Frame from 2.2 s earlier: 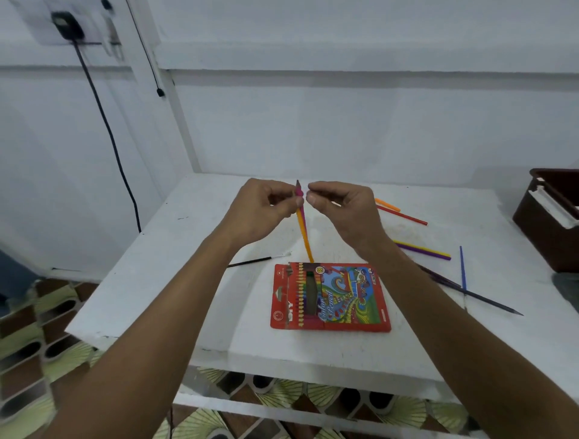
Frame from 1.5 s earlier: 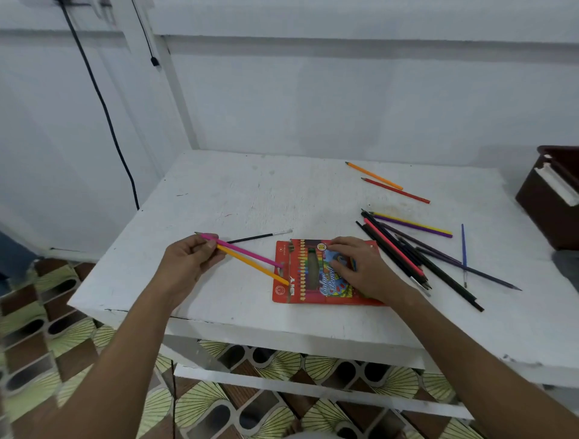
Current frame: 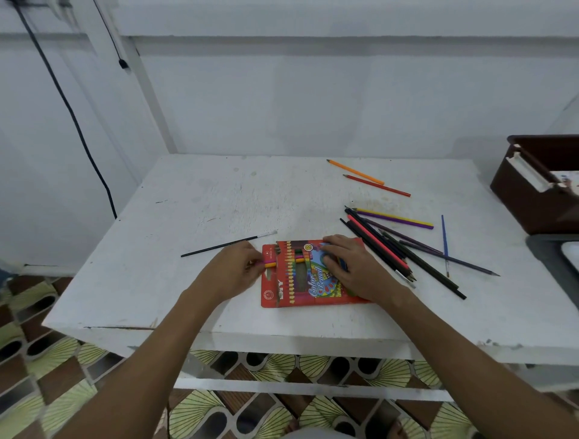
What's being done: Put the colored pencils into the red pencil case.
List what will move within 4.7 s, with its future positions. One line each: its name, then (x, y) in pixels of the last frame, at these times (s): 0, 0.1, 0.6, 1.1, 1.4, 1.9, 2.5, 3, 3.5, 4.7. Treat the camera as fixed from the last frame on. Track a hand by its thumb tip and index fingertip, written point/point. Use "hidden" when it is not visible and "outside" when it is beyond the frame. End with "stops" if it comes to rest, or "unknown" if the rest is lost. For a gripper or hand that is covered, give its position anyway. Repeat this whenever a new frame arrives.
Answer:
red pencil case: (318, 272) (318, 273) (319, 275) (338, 287) (359, 293) (371, 291) stops
pink and amber pencils: (295, 262) (300, 259) (305, 259) (325, 270) (360, 274) stops
pair of dark navy pencils: (375, 234) (375, 234) (375, 234) (375, 234) (375, 234) (375, 234) (365, 231) (351, 216) (318, 198) (313, 206)
left hand: (267, 264)/(268, 257) (273, 261)/(276, 258) (276, 261)/(276, 259) (300, 261)/(306, 256) (332, 233)/(334, 229) (349, 211)/(362, 208) (340, 224)/(342, 224) (325, 222)/(332, 223) (276, 190)/(269, 191) (309, 197)/(311, 195)
right hand: (324, 259)/(321, 245) (324, 260)/(321, 245) (329, 261)/(326, 248) (351, 273)/(347, 259) (374, 278)/(369, 265) (388, 277)/(383, 263) (409, 246)/(406, 239) (391, 209)/(383, 210) (353, 189)/(348, 184) (319, 208)/(309, 198)

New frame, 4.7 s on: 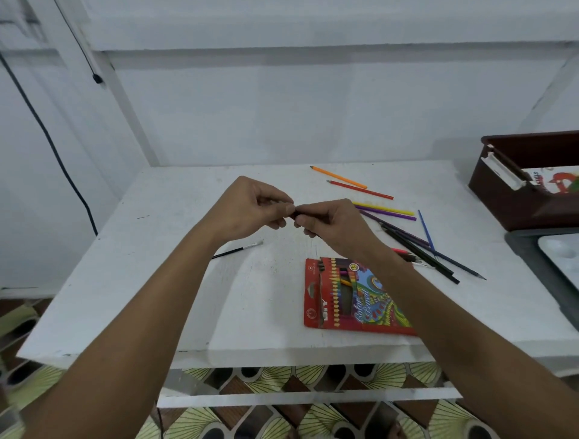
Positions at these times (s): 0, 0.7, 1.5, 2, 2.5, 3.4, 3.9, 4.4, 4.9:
pair of dark navy pencils: (296, 215) (278, 282) (320, 294) (349, 291) (351, 284) (350, 283) (350, 283) (350, 283) hidden
bunch of bright red, brown and black pencils: (402, 254) (402, 254) (402, 254) (402, 254) (402, 254) (402, 254) (373, 246) (343, 241) (305, 270)
left hand: (290, 208)/(292, 205) (240, 277)/(243, 269) (299, 288)/(303, 279) (328, 292)/(329, 278) (334, 286)/(327, 279) (355, 235)/(355, 227) (340, 246)/(339, 238) (312, 240)/(310, 238) (295, 278)/(296, 280)
right hand: (301, 217)/(291, 207) (362, 271)/(358, 258) (382, 280)/(380, 269) (384, 282)/(381, 268) (387, 282)/(383, 270) (386, 283)/(382, 270) (386, 283)/(382, 271) (378, 276)/(373, 265) (357, 275)/(353, 264)

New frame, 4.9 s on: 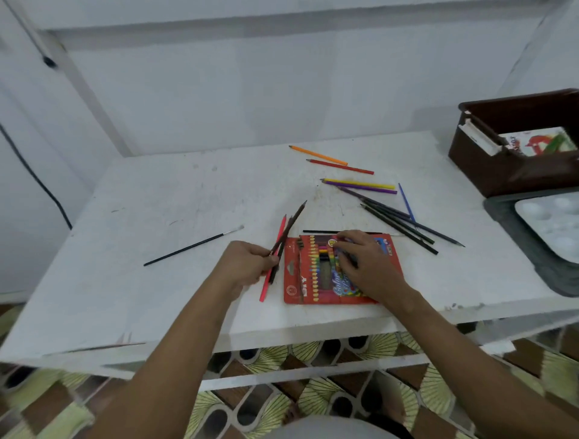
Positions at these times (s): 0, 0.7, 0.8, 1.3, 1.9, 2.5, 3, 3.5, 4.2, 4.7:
red pencil case: (342, 269) (340, 269) (340, 268) (339, 268) (340, 267) (356, 261) stops
bunch of bright red, brown and black pencils: (278, 250) (292, 262) (293, 261) (289, 264) (279, 265) (282, 258) (307, 263) (339, 261) stops
left hand: (276, 260)/(277, 262) (268, 245)/(288, 224) (275, 243)/(306, 226) (281, 239)/(287, 240) (263, 239)/(266, 241) (274, 253)/(288, 233) (294, 265)/(297, 239) (318, 262)/(322, 258) (317, 255)/(318, 250) (315, 255)/(314, 253)
right hand: (339, 252)/(335, 242) (336, 252)/(332, 240) (336, 252)/(332, 239) (336, 252)/(332, 241) (342, 249)/(336, 239) (356, 251)/(353, 237) stops

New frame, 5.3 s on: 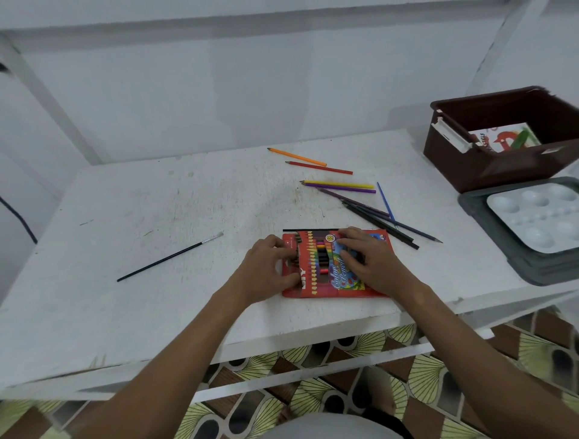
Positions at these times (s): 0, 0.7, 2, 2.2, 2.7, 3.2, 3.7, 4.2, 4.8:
bunch of bright red, brown and black pencils: (324, 266) (325, 259) (332, 253) (332, 253) (332, 253) hidden hidden hidden hidden
orange and red pencils: (308, 162) (308, 162) (316, 173) (312, 178) (284, 209) (265, 266) (292, 262) (324, 263) (333, 262)
left hand: (305, 273)/(301, 253) (302, 262)/(303, 252) (299, 167)/(300, 166) (293, 176)/(292, 174) (258, 213)/(263, 216) (229, 262)/(231, 272) (277, 258)/(291, 257) (307, 266)/(308, 250) (312, 263)/(311, 257)
right hand: (341, 253)/(337, 239) (341, 252)/(336, 237) (348, 244)/(343, 229) (347, 246)/(343, 229) (348, 245)/(343, 231) (348, 245)/(343, 231) (348, 245)/(344, 231) (348, 246)/(344, 232) (350, 246)/(348, 238)

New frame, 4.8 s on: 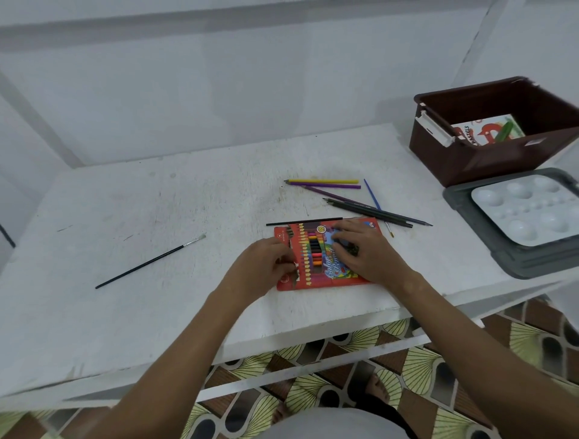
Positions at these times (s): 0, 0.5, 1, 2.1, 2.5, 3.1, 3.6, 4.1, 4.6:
yellow and purple pencils: (323, 184) (323, 184) (323, 184) (324, 183) (322, 181) (280, 194) (258, 273) (250, 278) (285, 267)
left hand: (294, 263)/(294, 257) (288, 263)/(289, 255) (300, 259)/(293, 257) (293, 188)/(292, 174) (294, 184)/(294, 177) (250, 206)/(253, 207) (216, 279)/(226, 283) (208, 278)/(220, 278) (253, 270)/(262, 264)

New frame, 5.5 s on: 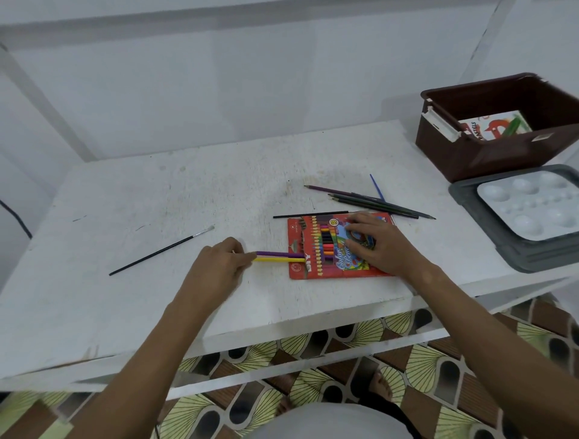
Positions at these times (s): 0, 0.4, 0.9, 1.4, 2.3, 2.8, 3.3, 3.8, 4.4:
yellow and purple pencils: (268, 257) (313, 259) (329, 260) stops
dark green and plum pencils: (356, 196) (356, 196) (356, 196) (356, 196) (356, 196) (357, 198) (346, 204) (286, 225) (266, 263)
black pencil: (376, 208) (376, 208) (376, 208) (376, 208) (376, 208) (376, 206) (356, 207) (347, 209) (347, 209)
left hand: (246, 270)/(254, 260) (299, 257)/(297, 244) (310, 258)/(309, 250) (303, 259)/(305, 252) (297, 213)/(299, 211) (342, 195)/(345, 185) (323, 203)/(321, 197) (255, 223)/(257, 221) (241, 270)/(248, 264)

